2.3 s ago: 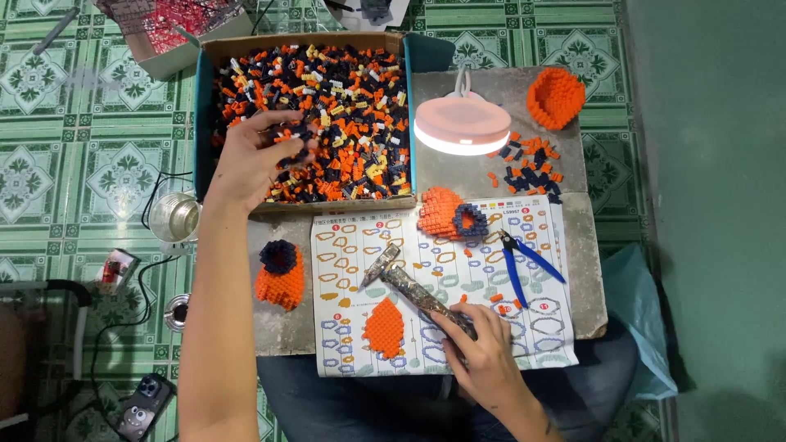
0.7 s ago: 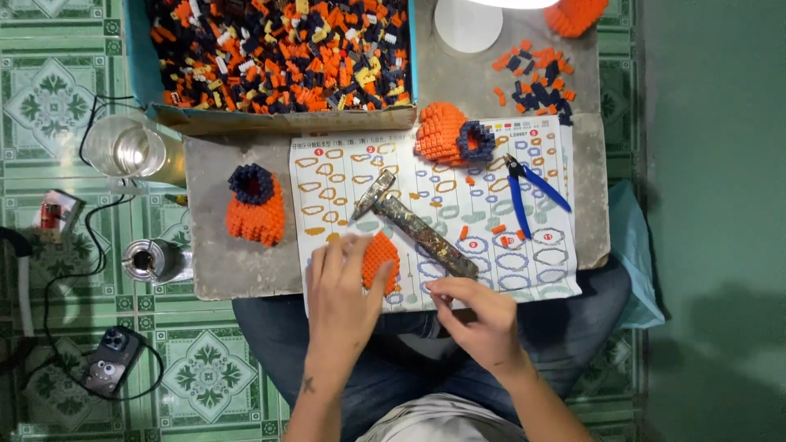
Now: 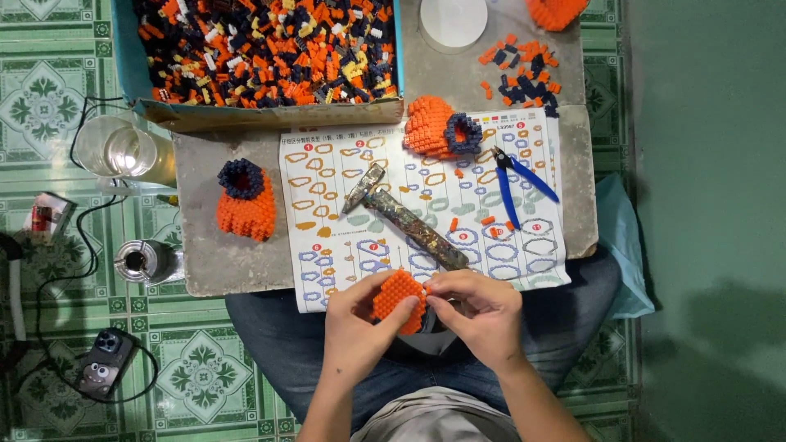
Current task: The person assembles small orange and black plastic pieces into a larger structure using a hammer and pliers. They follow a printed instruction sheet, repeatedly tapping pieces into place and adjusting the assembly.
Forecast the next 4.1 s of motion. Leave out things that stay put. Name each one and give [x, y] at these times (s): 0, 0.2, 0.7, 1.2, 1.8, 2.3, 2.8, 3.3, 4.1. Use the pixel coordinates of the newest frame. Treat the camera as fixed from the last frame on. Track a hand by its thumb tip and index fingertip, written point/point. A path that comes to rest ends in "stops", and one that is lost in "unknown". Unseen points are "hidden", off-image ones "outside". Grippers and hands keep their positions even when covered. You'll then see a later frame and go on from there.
left hand: [412, 307]/[402, 277] [414, 312]/[402, 282] [416, 314]/[399, 288] [417, 317]/[405, 292] [417, 314]/[407, 295] [414, 312]/[405, 290] [413, 313]/[401, 290] [414, 319]/[400, 286] [418, 320]/[411, 292]

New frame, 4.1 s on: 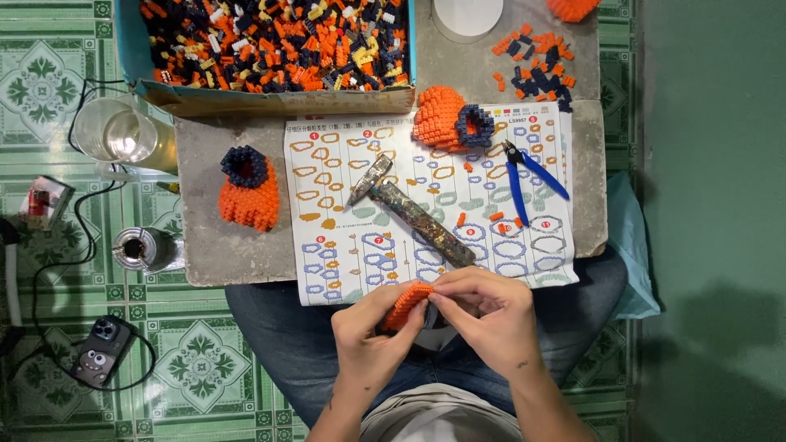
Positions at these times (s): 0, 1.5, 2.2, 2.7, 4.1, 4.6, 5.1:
worn metal hammer: [413, 214] [413, 214] [407, 208] [430, 220] [422, 259] stops
flat orange brick assembly: [405, 304] [391, 289] [367, 249] stops
left hand: [422, 311]/[417, 283] [406, 294]/[401, 272] [381, 246]/[364, 223] [388, 261]/[373, 233] [379, 267]/[361, 227] [384, 263]/[351, 221] [386, 263]/[350, 219]
right hand: [437, 301]/[436, 296] [416, 289]/[420, 283] [425, 254]/[424, 217] [451, 250]/[439, 209] [447, 295]/[433, 257] [444, 298]/[434, 263] [443, 299]/[435, 264]

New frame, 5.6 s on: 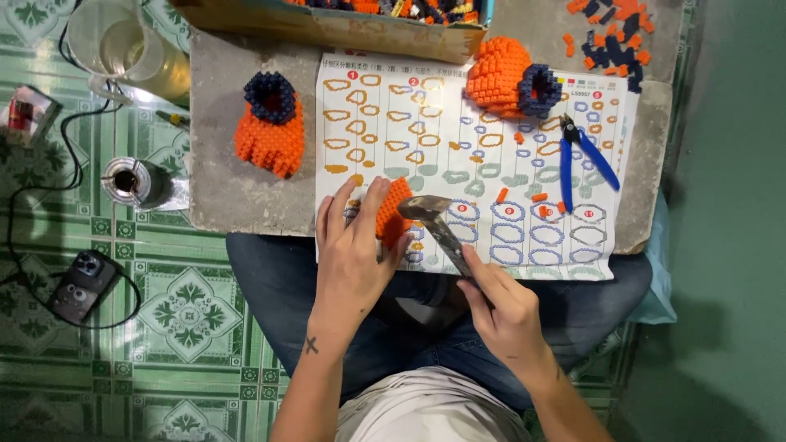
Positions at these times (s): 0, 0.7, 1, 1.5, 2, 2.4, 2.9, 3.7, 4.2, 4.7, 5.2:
worn metal hammer: [450, 242] [455, 239] [466, 238] [489, 219] [461, 164] [461, 153] [459, 146] stops
left hand: [406, 233]/[380, 180] [407, 233]/[380, 180] [408, 232]/[378, 180] [409, 236]/[385, 182] [405, 252]/[380, 191] [287, 260]/[277, 252] [309, 251]/[282, 251] [309, 253]/[278, 244] [311, 257]/[270, 238] stops
right hand: [463, 283]/[463, 247] [469, 285]/[471, 249] [479, 283]/[485, 250] [501, 268]/[502, 230] [481, 231]/[475, 182] [475, 221]/[464, 181] [469, 219]/[464, 179] [468, 215]/[470, 180] [384, 252]/[422, 192] [376, 256]/[408, 192] [374, 260]/[400, 197]

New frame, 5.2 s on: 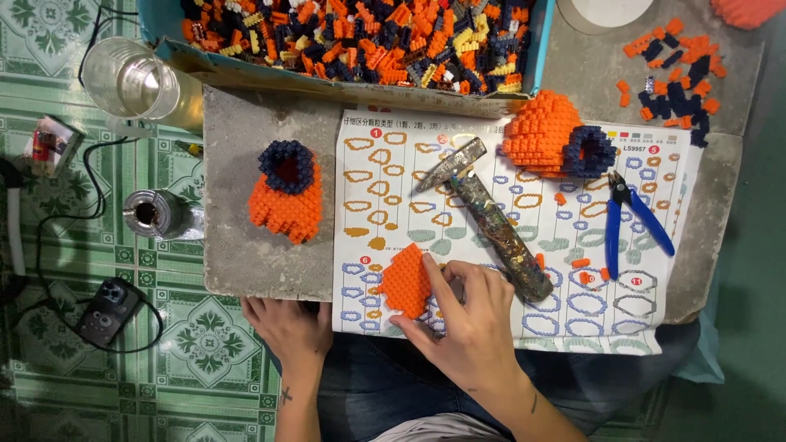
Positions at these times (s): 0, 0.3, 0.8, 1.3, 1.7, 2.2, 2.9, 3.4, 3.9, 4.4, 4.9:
small orange brick: [540, 260] [540, 260] [540, 260] [540, 260] [540, 260] [540, 260] [549, 328] [557, 391] [539, 410] [534, 407] [531, 403]
small orange brick: [585, 277] [585, 277] [585, 277] [585, 277] hidden hidden [609, 295] [555, 393] [530, 397] [525, 392] [521, 388]
left hand: [328, 287]/[289, 270] [327, 288]/[292, 276] [325, 289]/[289, 268] [327, 286]/[285, 271] [281, 292]/[272, 283] [562, 287]/[588, 271] [650, 279]/[705, 276] [558, 416]/[563, 415] [541, 424]/[547, 423] [540, 417]/[543, 418] [536, 411]/[537, 415]
right hand: [393, 318]/[424, 256] [389, 323]/[420, 256] [392, 316]/[412, 256] [428, 325]/[439, 280] [602, 273]/[610, 249] [613, 258]/[624, 254] [631, 311]/[652, 313] [586, 427]/[613, 427] [556, 430]/[578, 425] [552, 424]/[574, 418] [550, 420]/[566, 412]

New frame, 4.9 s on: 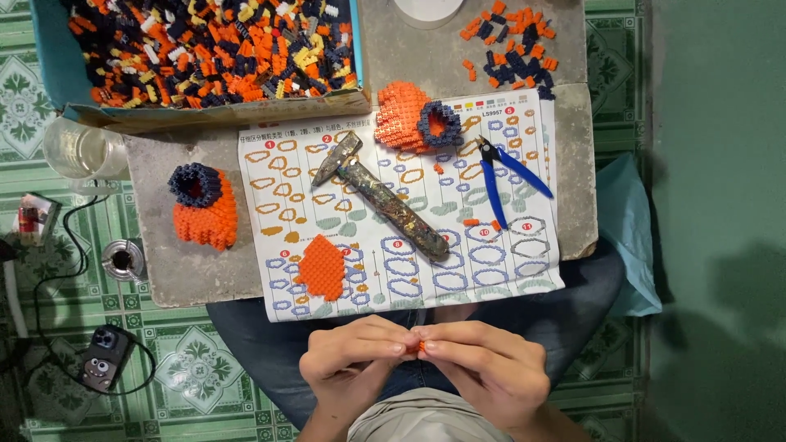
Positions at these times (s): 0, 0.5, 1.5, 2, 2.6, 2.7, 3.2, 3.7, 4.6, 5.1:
flat orange brick assembly: [321, 268] [321, 268] [321, 268] [328, 263] [345, 310] [345, 312] stops
small orange brick: [421, 346] [411, 331] [393, 307] [394, 293] [390, 293] [388, 292] [370, 290] [366, 292] hidden hidden
left hand: [414, 354]/[403, 350] [405, 345]/[398, 342] [396, 314]/[392, 301] [348, 267]/[312, 235] [362, 313]/[366, 293] [361, 314]/[367, 293] [356, 311]/[360, 291] stops
right hand: [425, 359]/[427, 344] [418, 348]/[414, 335] [404, 319]/[402, 310] [400, 302]/[389, 291] [396, 303]/[386, 287] [394, 303]/[385, 288] [376, 305]/[369, 288] [373, 306]/[366, 290] [370, 306]/[364, 292] [373, 308]/[370, 297]

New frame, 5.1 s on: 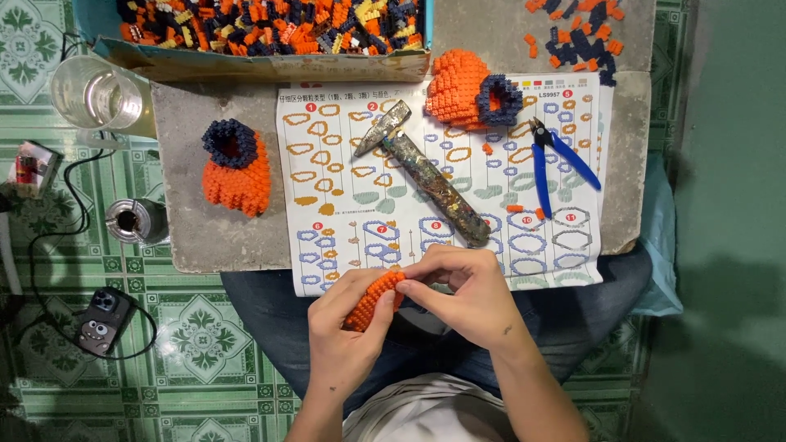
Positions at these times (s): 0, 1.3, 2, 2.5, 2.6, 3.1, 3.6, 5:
worn metal hammer: [425, 174] [424, 168] [433, 244] [427, 252] [428, 253] [430, 240] [462, 204] [431, 181]
flat orange brick assembly: [375, 300] [360, 238] [366, 238] [365, 236] [366, 236] [369, 237] [369, 246] [365, 242]
left hand: [394, 300]/[395, 277] [380, 244]/[363, 220] [375, 264]/[366, 229] [375, 264]/[365, 227] [375, 265]/[365, 226] [377, 262]/[366, 226] [384, 281]/[369, 249] [390, 249]/[343, 213]
right hand: [404, 292]/[402, 280] [454, 210]/[443, 164] [462, 290]/[449, 257] [457, 293]/[441, 263] [454, 291]/[442, 262] [452, 279]/[444, 253] [483, 248]/[474, 214] [540, 201]/[536, 185]

